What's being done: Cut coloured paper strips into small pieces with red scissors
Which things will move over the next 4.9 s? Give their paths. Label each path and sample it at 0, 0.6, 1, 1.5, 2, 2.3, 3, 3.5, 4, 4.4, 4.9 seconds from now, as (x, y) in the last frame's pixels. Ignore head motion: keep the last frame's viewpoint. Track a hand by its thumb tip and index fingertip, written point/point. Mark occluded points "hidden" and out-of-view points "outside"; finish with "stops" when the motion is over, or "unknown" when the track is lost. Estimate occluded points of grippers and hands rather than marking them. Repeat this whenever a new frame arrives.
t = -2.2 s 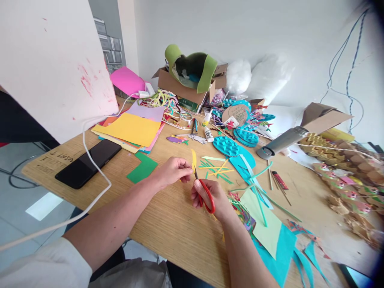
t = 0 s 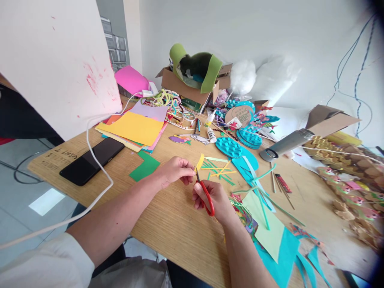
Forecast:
wide yellow paper strip: (200, 162) (203, 161) (203, 162) (204, 159) (203, 161) (201, 163) (202, 164) (208, 167) (210, 169) (211, 170) (213, 172)

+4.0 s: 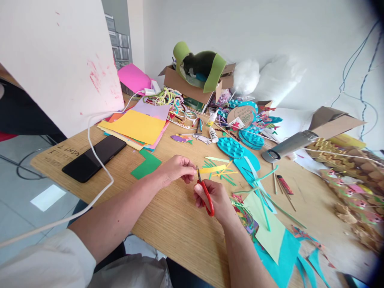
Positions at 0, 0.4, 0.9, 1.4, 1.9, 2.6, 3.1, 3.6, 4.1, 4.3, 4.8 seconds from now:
wide yellow paper strip: (212, 169) (213, 170) (215, 171) (216, 179) (215, 175) (216, 180) (215, 183) (213, 183) (213, 186) stops

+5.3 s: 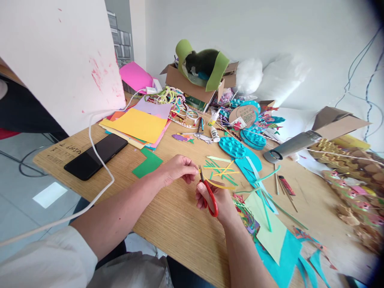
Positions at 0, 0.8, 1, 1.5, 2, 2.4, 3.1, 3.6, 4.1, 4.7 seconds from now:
red-handled scissors: (208, 194) (208, 194) (208, 193) (208, 194) (208, 193) (207, 194) (207, 193) (213, 190) (230, 185) (240, 183)
wide yellow paper strip: (216, 186) (216, 185) (216, 185) (215, 184) (218, 186) (216, 186) (215, 187) (209, 184) (204, 183) (210, 159)
left hand: (200, 173)/(197, 174) (200, 172)/(197, 174) (201, 174)/(198, 174) (201, 173)/(197, 175) (201, 174)/(198, 175) (200, 172)/(198, 174) (199, 172)/(197, 173) (189, 173)/(189, 175) (198, 182)/(198, 179) (206, 170)/(204, 172)
right hand: (194, 186)/(198, 195) (195, 185)/(198, 195) (195, 184)/(199, 195) (194, 186)/(199, 196) (193, 186)/(198, 196) (193, 186)/(200, 198) (192, 187)/(200, 197) (199, 181)/(205, 193) (220, 172)/(215, 183) (232, 169)/(226, 175)

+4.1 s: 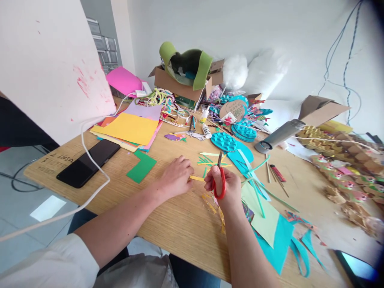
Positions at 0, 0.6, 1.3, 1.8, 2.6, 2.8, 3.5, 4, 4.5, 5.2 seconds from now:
red-handled scissors: (220, 178) (229, 175) (203, 176) (208, 176) (199, 183) stops
wide yellow paper strip: (197, 178) (201, 155) (196, 162) (192, 160) (182, 152) (183, 153) (179, 153) (180, 154) (177, 151) (182, 154)
left hand: (191, 179)/(192, 176) (197, 166)/(196, 168) (200, 168)/(195, 171) (197, 164)/(194, 168) (186, 158)/(185, 154) (188, 159)/(187, 155) (188, 160)/(184, 156) (189, 161)/(185, 156) (186, 157)/(181, 151) (191, 163)/(186, 156)
right hand: (210, 166)/(207, 177) (221, 162)/(216, 169) (194, 174)/(199, 174) (196, 172)/(202, 172) (187, 175)/(192, 185) (186, 177)/(189, 186) stops

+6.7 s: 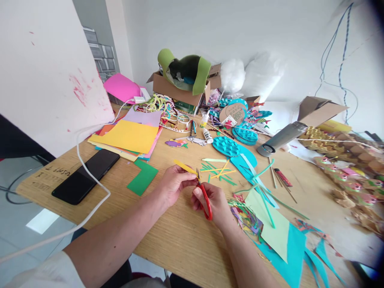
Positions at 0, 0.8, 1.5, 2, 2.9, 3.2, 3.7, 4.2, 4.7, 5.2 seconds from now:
wide yellow paper strip: (186, 167) (187, 166) (187, 165) (190, 163) (191, 165) (193, 162) (196, 161) (197, 163) (201, 164) (205, 168)

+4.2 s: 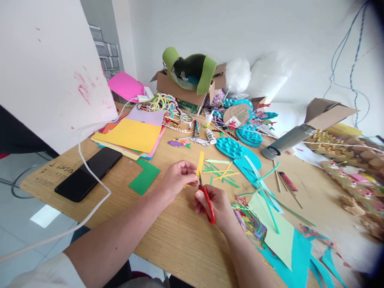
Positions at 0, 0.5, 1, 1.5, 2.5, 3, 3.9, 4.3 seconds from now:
wide yellow paper strip: (200, 164) (204, 165) (208, 169) (209, 170) (215, 181) (215, 181) (214, 188) (212, 187)

